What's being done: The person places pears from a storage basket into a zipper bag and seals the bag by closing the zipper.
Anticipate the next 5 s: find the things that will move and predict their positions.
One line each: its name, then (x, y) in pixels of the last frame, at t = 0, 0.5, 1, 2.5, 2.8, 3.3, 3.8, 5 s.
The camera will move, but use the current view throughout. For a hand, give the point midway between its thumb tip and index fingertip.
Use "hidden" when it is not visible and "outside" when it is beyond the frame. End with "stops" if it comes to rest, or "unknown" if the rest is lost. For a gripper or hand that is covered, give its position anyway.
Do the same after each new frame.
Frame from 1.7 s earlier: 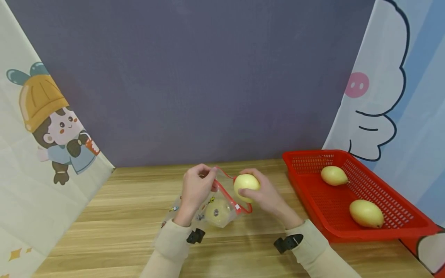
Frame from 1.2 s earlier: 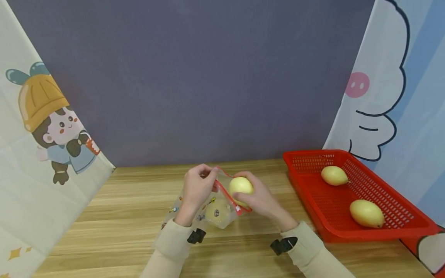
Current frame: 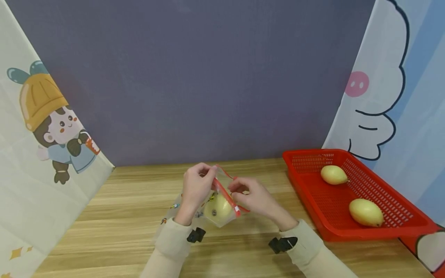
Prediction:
clear zipper bag with red seal: (213, 203) (215, 202) (217, 201) (209, 197) (211, 192) (212, 192) (213, 191) (218, 195)
yellow pear: (222, 206) (221, 215) (218, 214) (204, 212) (202, 206) (203, 206) (204, 205) (209, 204)
left hand: (219, 170) (218, 170) (215, 167) (198, 159) (200, 159) (201, 160) (203, 161) (210, 167)
right hand: (231, 194) (234, 195) (242, 187) (311, 175) (320, 174) (322, 165) (323, 156) (319, 157)

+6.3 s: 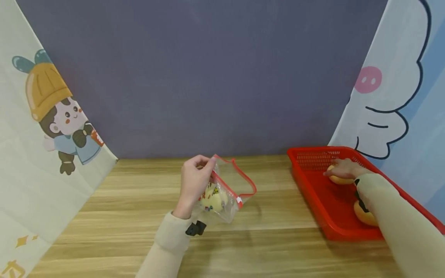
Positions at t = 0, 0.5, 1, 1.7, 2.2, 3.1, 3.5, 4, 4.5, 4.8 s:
yellow pear: (341, 175) hidden hidden (332, 180) (330, 179) (330, 172) (330, 169) (324, 165) (321, 162) (316, 161)
left hand: (217, 162) (217, 162) (218, 162) (218, 162) (217, 162) (217, 161) (216, 162) (212, 160) (209, 159) (208, 158)

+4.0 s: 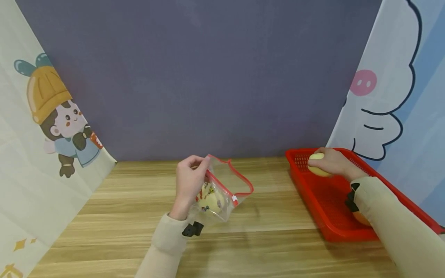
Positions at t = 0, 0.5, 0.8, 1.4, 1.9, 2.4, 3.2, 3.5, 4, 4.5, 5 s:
yellow pear: (321, 164) (317, 162) (312, 159) (301, 157) (289, 159) (278, 159) (257, 164) (250, 165) (239, 167) (231, 173) (229, 175)
right hand: (316, 161) (311, 157) (305, 155) (295, 154) (283, 156) (273, 157) (252, 162) (245, 163) (233, 166) (224, 171) (221, 174)

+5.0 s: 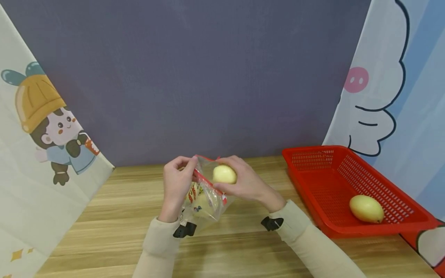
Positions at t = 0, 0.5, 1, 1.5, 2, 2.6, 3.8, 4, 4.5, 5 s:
yellow pear: (224, 177) (212, 215) (211, 214) (211, 215) (211, 216) (213, 215) (206, 218) (206, 217) (206, 217) (212, 211)
right hand: (216, 176) (220, 169) (224, 167) (234, 167) (252, 163) (277, 159) (320, 164) (327, 167) (336, 170) (341, 173)

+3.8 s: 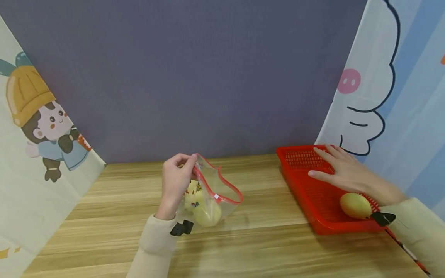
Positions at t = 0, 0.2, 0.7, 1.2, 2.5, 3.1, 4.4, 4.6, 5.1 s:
yellow pear: (356, 205) (356, 205) (356, 205) (356, 205) (356, 205) (354, 196) (352, 191) (351, 189) (349, 187)
right hand: (316, 162) (322, 164) (330, 168) (334, 170) (339, 187) (340, 196) (343, 195) (341, 193) (339, 189)

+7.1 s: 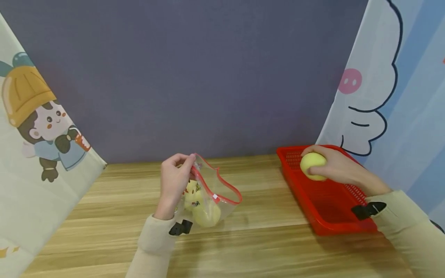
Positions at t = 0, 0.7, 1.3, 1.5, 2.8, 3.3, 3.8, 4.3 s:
yellow pear: (315, 166) (297, 161) (283, 160) (278, 161) (253, 172) (242, 178) (235, 180) (229, 186)
left hand: (196, 159) (196, 159) (197, 159) (198, 160) (207, 165) stops
right hand: (309, 165) (291, 159) (277, 157) (272, 158) (247, 171) (236, 176) (229, 180) (221, 186)

